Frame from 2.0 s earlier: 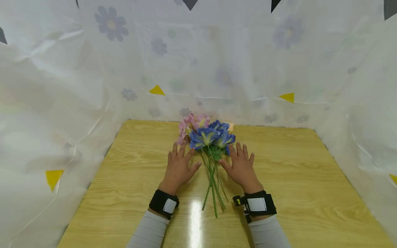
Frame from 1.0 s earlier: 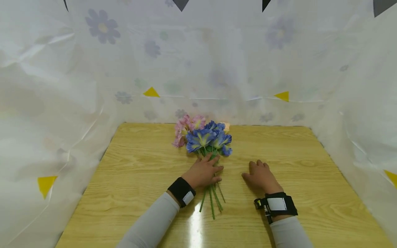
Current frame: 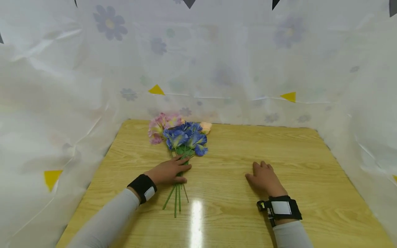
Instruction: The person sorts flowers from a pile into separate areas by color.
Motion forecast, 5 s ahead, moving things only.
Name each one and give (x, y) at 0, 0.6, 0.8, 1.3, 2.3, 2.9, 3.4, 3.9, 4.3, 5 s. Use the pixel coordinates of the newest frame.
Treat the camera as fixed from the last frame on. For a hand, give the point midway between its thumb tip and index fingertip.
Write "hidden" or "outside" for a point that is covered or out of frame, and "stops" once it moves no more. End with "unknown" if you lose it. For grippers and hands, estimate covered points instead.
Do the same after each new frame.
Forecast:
bunch of mixed artificial flowers: (181, 143) (187, 143) (189, 143) stops
blue artificial flower: hidden hidden hidden hidden (178, 141) (196, 133) (241, 144) (257, 141) (262, 139) (297, 135)
left hand: (190, 174) (192, 173) (193, 173) (194, 169) (179, 152) (200, 145) (241, 157) (257, 152) (262, 151) (241, 153)
right hand: (252, 169) (289, 178) (299, 182) (299, 182) (300, 183) (297, 176) (265, 177) (262, 183) (263, 182) (298, 173)

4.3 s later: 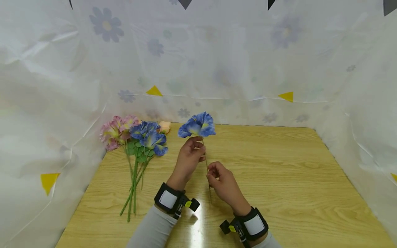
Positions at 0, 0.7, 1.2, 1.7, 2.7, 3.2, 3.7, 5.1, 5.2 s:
blue artificial flower: (201, 132) (237, 124) (298, 127) (306, 138) stops
left hand: (206, 143) (190, 147) (155, 153) (149, 158) (147, 149) (147, 153) (148, 160) (125, 153) (126, 151)
right hand: (209, 172) (245, 160) (305, 158) (320, 166) (309, 158) (274, 161) stops

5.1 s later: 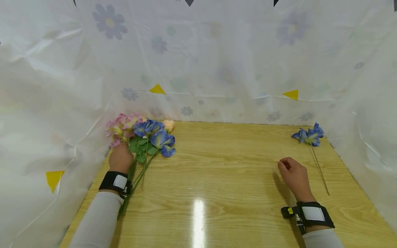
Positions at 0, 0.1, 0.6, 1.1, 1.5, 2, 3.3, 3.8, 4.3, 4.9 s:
pink artificial flower: (128, 126) (129, 126) (132, 123) (123, 124) (134, 117) (167, 120) (198, 127) (235, 120) (281, 127) (282, 136)
left hand: (129, 151) (130, 150) (129, 147) (124, 142) (133, 137) (168, 138) (202, 146) (178, 150) (148, 152) (139, 158)
right hand: (280, 162) (281, 163) (279, 163) (279, 164) (273, 163) (246, 162) (207, 173) (243, 164) (291, 167) (292, 174)

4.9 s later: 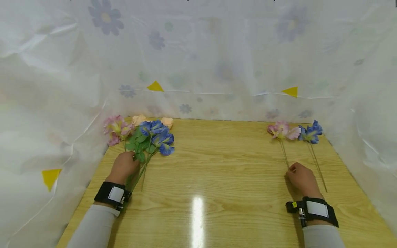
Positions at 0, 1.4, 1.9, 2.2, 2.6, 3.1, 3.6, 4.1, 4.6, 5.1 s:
peach rose with leafy stem: hidden (135, 132) (138, 133) (143, 135) (163, 140) (185, 144) (196, 144) (203, 145) (241, 143) (252, 144)
left hand: (138, 157) (132, 144) (136, 144) (144, 144) (167, 148) (187, 150) (198, 150) (200, 150) (164, 152) (146, 164)
right hand: (291, 171) (292, 170) (292, 169) (287, 160) (245, 167) (207, 181) (203, 178) (210, 177) (246, 168) (261, 168)

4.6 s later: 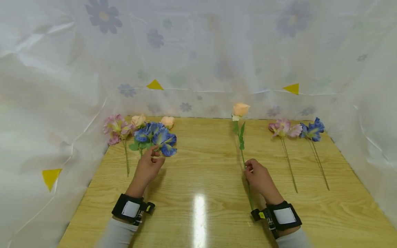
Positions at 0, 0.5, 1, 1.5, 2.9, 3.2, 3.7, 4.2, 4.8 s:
peach rose with leafy stem: (241, 141) (253, 143) (252, 145) stops
blue artificial flower: (148, 136) (148, 136) (148, 136) (148, 139) (178, 128) (189, 135) (191, 132) (197, 124) (201, 124)
left hand: (164, 151) (146, 163) (150, 167) (153, 167) (176, 158) (185, 161) (189, 160) (202, 155) (206, 156)
right hand: (246, 167) (262, 167) (259, 168) (258, 167) (258, 166) (258, 166) (255, 158) (211, 169) (209, 175)

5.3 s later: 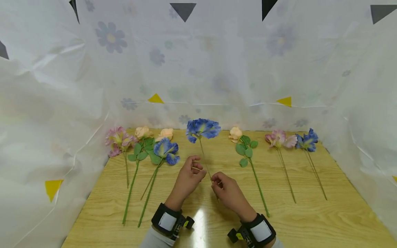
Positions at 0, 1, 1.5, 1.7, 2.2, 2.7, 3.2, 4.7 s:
blue artificial flower: (201, 134) (328, 124) (320, 141) (317, 145) stops
blue artificial flower: (166, 152) (166, 152) (166, 152) (166, 152) (166, 152) (166, 152) (159, 146) (205, 145)
left hand: (204, 164) (153, 181) (155, 180) (154, 179) (153, 179) (153, 178) (152, 171) (195, 168)
right hand: (214, 183) (337, 168) (334, 178) (332, 180) (331, 181) (331, 177) (322, 172) (215, 183)

